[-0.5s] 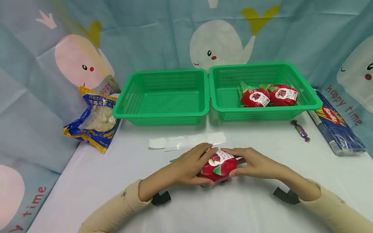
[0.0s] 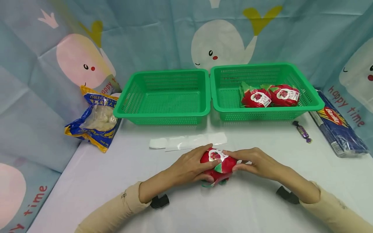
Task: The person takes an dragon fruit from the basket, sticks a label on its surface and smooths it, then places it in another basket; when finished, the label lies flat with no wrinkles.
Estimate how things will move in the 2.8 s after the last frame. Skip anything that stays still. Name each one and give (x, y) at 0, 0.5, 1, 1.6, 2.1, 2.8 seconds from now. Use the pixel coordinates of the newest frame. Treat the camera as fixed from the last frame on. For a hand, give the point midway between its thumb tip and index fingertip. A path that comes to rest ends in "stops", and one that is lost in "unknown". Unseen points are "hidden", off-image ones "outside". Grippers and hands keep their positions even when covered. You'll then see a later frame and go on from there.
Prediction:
red dragon fruit with green tips: (215, 166) (215, 165) (214, 166) (211, 168) (211, 170) (226, 103)
white sticker label with dragon fruit picture: (217, 155) (218, 154) (218, 155) (212, 154) (218, 160) (237, 106)
left hand: (214, 173) (215, 173) (210, 165) (173, 127) (150, 118) (150, 118)
right hand: (226, 163) (228, 164) (220, 164) (197, 161) (201, 159) (230, 88)

